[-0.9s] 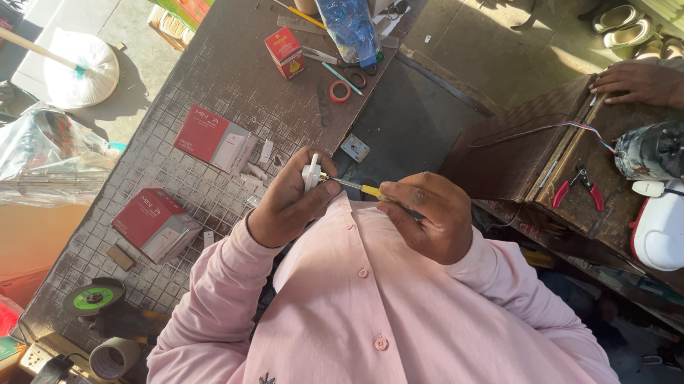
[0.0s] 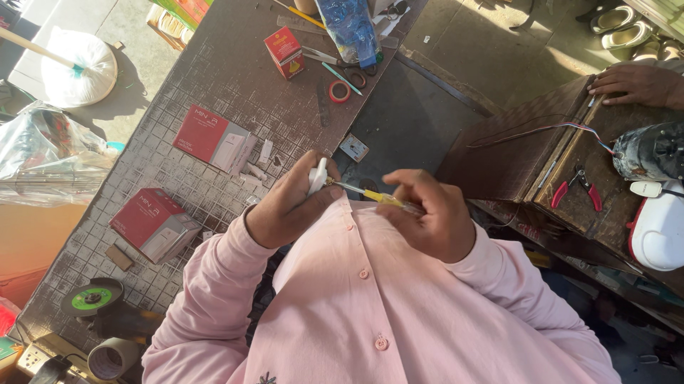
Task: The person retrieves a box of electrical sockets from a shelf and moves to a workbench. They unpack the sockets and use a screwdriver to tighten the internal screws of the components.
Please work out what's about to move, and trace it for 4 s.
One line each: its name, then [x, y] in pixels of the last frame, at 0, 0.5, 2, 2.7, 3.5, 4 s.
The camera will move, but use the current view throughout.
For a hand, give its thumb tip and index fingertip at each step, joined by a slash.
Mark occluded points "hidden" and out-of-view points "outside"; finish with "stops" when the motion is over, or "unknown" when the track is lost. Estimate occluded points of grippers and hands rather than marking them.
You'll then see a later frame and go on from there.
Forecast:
yellow-handled screwdriver: [372, 195] [372, 192] [364, 192] [329, 150] [258, 185] [265, 196]
small white electrical socket: [318, 175] [308, 167] [317, 168] [236, 176] [220, 192] [220, 192]
left hand: [337, 194]/[334, 182] [330, 190]/[329, 175] [322, 182]/[327, 168] [241, 176]/[229, 169] [251, 236]/[249, 221] [274, 230]/[260, 214]
right hand: [379, 209]/[389, 181] [388, 203]/[384, 190] [373, 200]/[373, 196] [329, 155]/[329, 155] [250, 200]/[250, 172] [254, 210]/[255, 179]

